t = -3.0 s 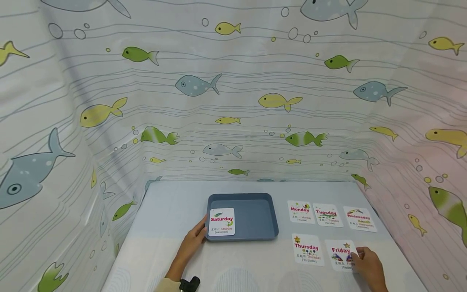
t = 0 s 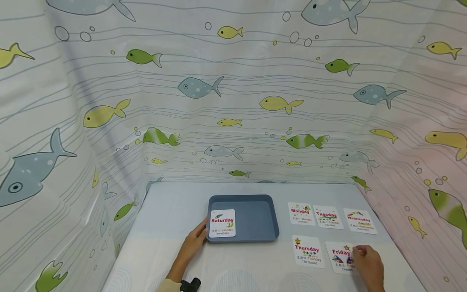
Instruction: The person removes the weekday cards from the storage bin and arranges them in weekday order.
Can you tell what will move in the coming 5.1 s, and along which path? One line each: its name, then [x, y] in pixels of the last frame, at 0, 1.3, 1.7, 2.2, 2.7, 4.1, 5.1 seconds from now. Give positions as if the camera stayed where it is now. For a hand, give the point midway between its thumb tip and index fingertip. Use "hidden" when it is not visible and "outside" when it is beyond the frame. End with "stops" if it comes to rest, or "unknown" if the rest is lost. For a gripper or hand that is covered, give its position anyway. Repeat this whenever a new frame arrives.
right hand: [356, 253] [300, 228] [286, 223] [272, 219] [255, 215] [237, 219] [230, 225]

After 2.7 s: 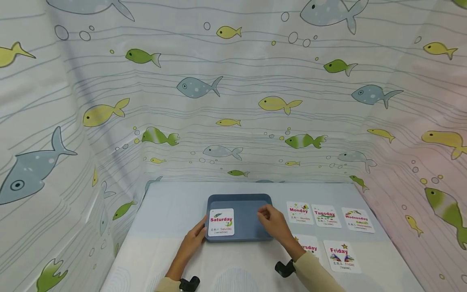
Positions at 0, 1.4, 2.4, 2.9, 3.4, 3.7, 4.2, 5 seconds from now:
right hand: [254, 214] [236, 218] [229, 224] [225, 225] [222, 228] [222, 228] [227, 224] [229, 222]

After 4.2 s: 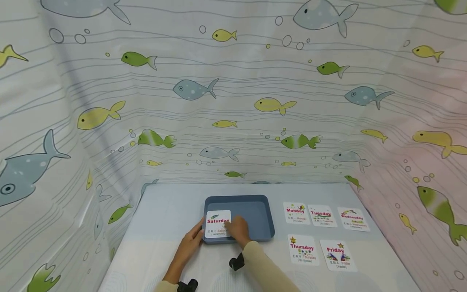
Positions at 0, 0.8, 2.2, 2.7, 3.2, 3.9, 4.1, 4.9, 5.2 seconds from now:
Saturday card: [218, 224] [218, 224] [218, 224] [218, 224] [218, 224] [227, 218] [232, 216] [244, 215] [250, 215]
right hand: [224, 226] [226, 223] [220, 226] [220, 227] [221, 225] [231, 219] [235, 217] [249, 215] [254, 215]

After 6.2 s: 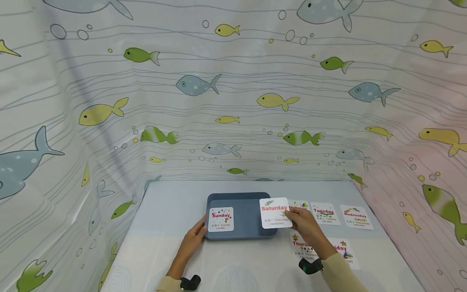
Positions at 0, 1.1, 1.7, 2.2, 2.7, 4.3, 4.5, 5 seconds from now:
Saturday card: [276, 213] [329, 221] [358, 228] [370, 236] [373, 241] [372, 246] stops
right hand: [281, 212] [335, 222] [367, 230] [382, 240] [386, 247] [387, 253] stops

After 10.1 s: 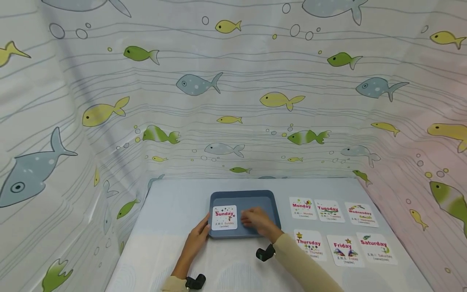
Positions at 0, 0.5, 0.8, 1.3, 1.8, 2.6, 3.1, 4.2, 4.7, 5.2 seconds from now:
right hand: [239, 214] [235, 214] [235, 215] [234, 217] [233, 216] [232, 215] [233, 215] [234, 212] [226, 219] [229, 219]

